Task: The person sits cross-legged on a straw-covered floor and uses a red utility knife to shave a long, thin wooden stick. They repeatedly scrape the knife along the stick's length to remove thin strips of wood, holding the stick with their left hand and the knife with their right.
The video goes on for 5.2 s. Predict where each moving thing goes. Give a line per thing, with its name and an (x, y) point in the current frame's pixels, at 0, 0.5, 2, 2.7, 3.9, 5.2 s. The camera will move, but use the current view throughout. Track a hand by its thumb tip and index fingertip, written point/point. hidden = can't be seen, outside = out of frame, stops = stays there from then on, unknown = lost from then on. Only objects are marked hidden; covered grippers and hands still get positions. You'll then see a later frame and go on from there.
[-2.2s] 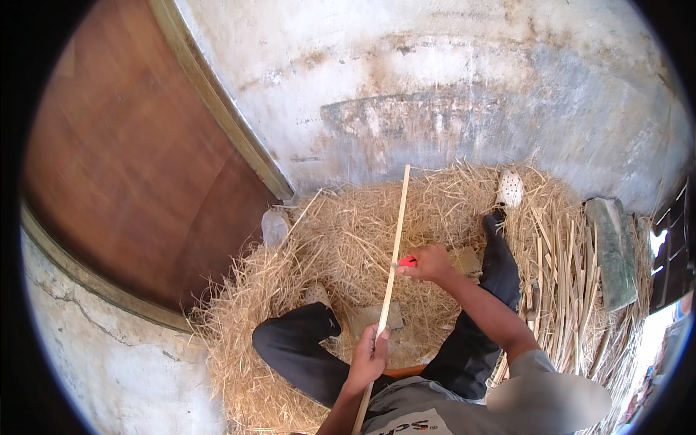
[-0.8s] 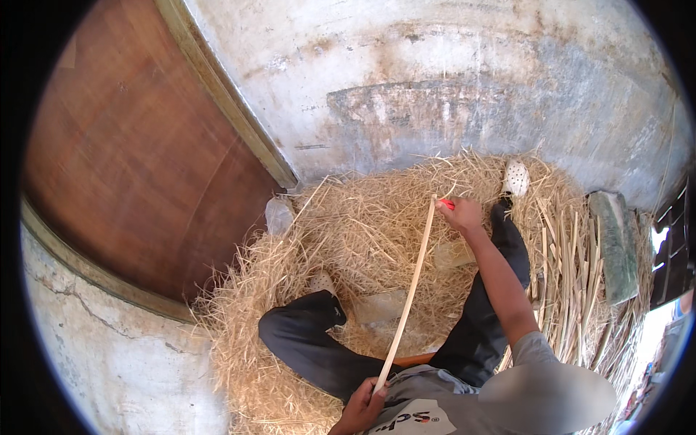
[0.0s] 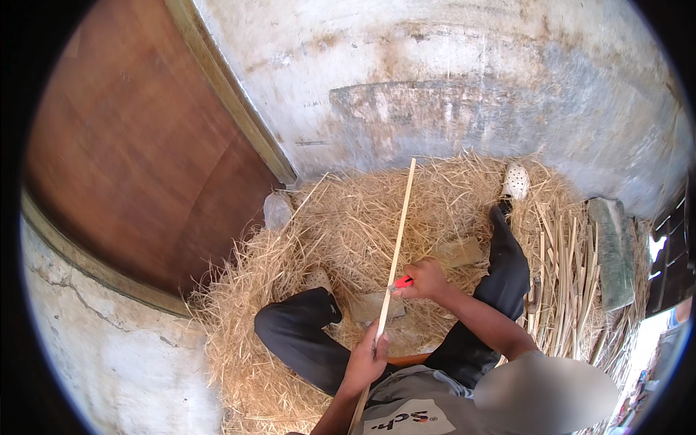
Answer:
long thin wooden stick: (388, 294) (388, 294) (387, 303) (391, 299) (384, 300) (377, 306)
red utility knife: (405, 282) (408, 265) (408, 264) (409, 264) (402, 283) (407, 296)
left hand: (386, 337)/(381, 319) (386, 341)/(382, 325) (381, 358)/(376, 335) (379, 375)/(373, 350) (378, 348)/(382, 330) (364, 362)/(370, 342)
right hand: (391, 295)/(413, 278) (393, 276)/(413, 262) (393, 269)/(412, 266) (397, 262)/(413, 261) (390, 286)/(407, 277) (392, 300)/(412, 293)

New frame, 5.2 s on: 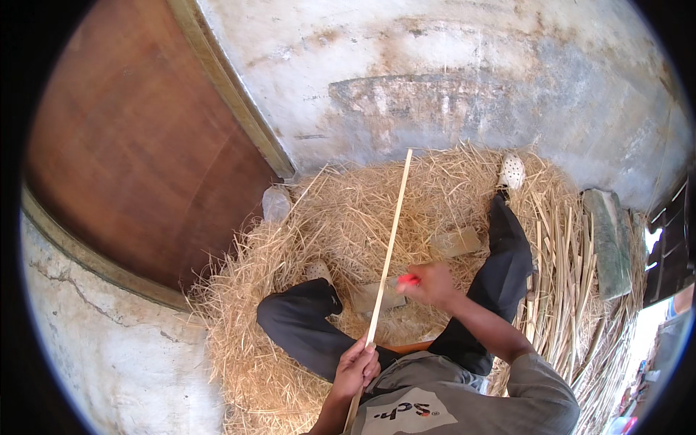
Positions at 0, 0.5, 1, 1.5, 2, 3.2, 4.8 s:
long thin wooden stick: (382, 290) (392, 277) (398, 280) (436, 297) (405, 292) (388, 294) (381, 304)
red utility knife: (410, 281) (408, 263) (415, 257) (474, 182) (440, 247) (407, 289) (455, 234)
left hand: (370, 347)/(376, 327) (384, 355)/(376, 328) (387, 368)/(383, 345) (386, 392)/(389, 382) (386, 351)/(396, 338) (377, 326)/(385, 335) (368, 351)/(379, 362)
right hand: (396, 284)/(415, 279) (394, 276)/(416, 267) (402, 264)/(420, 255) (462, 170)/(474, 192) (424, 242)/(422, 252) (391, 304)/(419, 290) (437, 232)/(454, 243)

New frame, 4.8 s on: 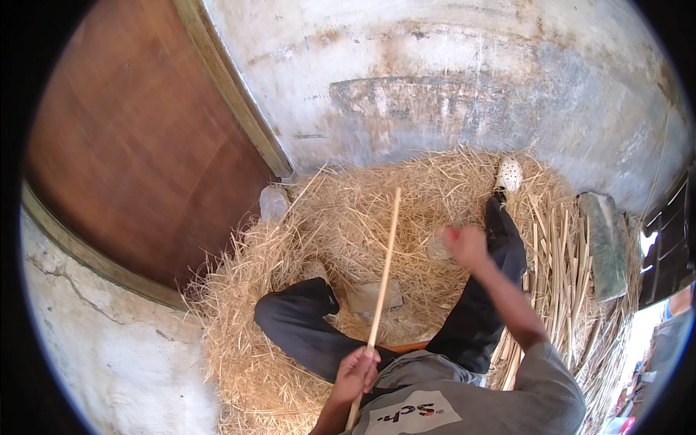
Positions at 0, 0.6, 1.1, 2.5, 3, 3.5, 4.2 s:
long thin wooden stick: (381, 302) (384, 295) (388, 307) (372, 298) (365, 306) (378, 315) (410, 309)
red utility knife: (454, 234) (400, 298) (414, 258) (390, 293) (382, 292) (402, 280) (455, 193)
left hand: (367, 350)/(379, 360) (374, 336)/(384, 347) (380, 345)/(387, 355) (373, 336)/(375, 342) (369, 333)/(367, 342) (379, 347)/(382, 348) (393, 373)/(397, 377)
right hand: (436, 231)/(452, 242) (388, 301)/(411, 288) (399, 274)/(413, 265) (379, 313)/(405, 289) (371, 312)/(398, 289) (390, 285)/(413, 278) (442, 187)/(459, 200)

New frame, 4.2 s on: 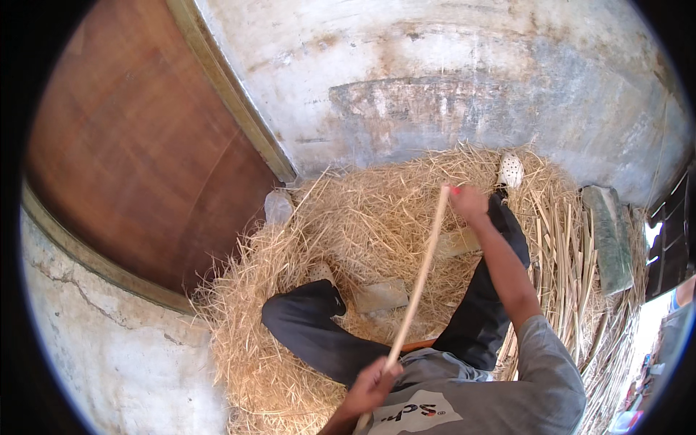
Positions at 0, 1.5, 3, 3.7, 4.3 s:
long thin wooden stick: (413, 307) (382, 301) (398, 297) (381, 290) (373, 293)
red utility knife: (456, 191) (396, 302) (426, 203) (400, 304) (390, 292)
left hand: (398, 371)/(402, 374) (383, 344)/(386, 331) (390, 364)/(394, 351) (378, 332)/(386, 319) (373, 329)/(383, 325)
right hand: (442, 186)/(459, 199) (385, 309)/(408, 295) (412, 209)/(434, 205) (388, 318)/(413, 302) (378, 311)/(407, 286)

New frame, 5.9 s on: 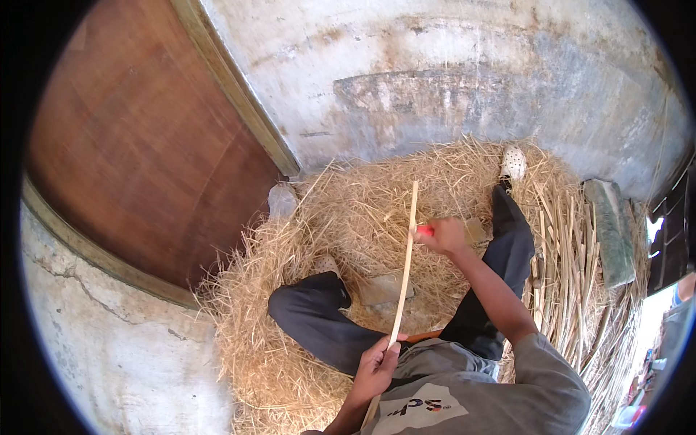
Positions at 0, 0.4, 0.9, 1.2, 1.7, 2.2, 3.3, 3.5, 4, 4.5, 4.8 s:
long thin wooden stick: (401, 302) (418, 305) (389, 291) (401, 287) (395, 290) (412, 281) (424, 272) (431, 261) (406, 269) stops
red utility knife: (425, 232) (452, 201) (437, 253) (420, 267) (414, 275) (433, 225) (443, 254) (454, 229) (419, 282) (424, 262) (426, 257)
left hand: (398, 346)/(405, 336) (407, 358)/(415, 349) (389, 333)/(391, 318) (401, 325)/(401, 305) (395, 340)/(391, 319) (402, 350)/(399, 327) (416, 304)/(426, 294) (414, 315)/(425, 305) (397, 343)/(394, 320) (391, 359)/(387, 338) (391, 361)/(387, 342)
right hand: (411, 235)/(434, 233) (440, 204)/(455, 204) (426, 253)/(439, 258) (403, 284)/(427, 275) (405, 277)/(428, 270) (418, 231)/(439, 227) (422, 252)/(420, 261) (437, 223)/(434, 235) (407, 285)/(428, 277) (408, 281)/(438, 268) (411, 276)/(438, 258)

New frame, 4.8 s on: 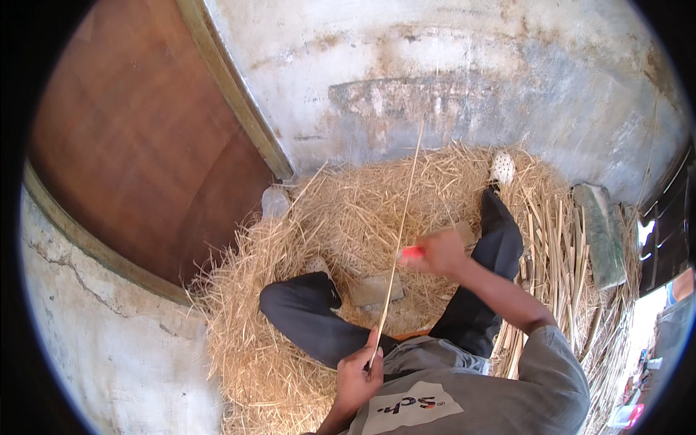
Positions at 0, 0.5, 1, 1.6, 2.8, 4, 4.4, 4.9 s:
long thin wooden stick: (396, 259) (397, 259) (401, 253) (422, 266) (387, 239) (397, 243) (398, 249) (388, 237)
red utility knife: (414, 252) (423, 223) (424, 223) (471, 155) (406, 272) (416, 236) (410, 250) (401, 260)
left hand: (380, 354)/(376, 335) (379, 364)/(375, 342) (377, 370)/(375, 348) (373, 383)/(375, 370) (376, 359)/(370, 336) (379, 365)/(374, 344) (381, 368)/(376, 348) (376, 363)/(371, 340)
right hand: (400, 270)/(426, 254) (404, 246)/(432, 239) (407, 246)/(428, 233) (458, 152)/(477, 160) (394, 289)/(422, 271) (397, 261)/(426, 247) (398, 261)/(429, 250) (389, 279)/(421, 257)

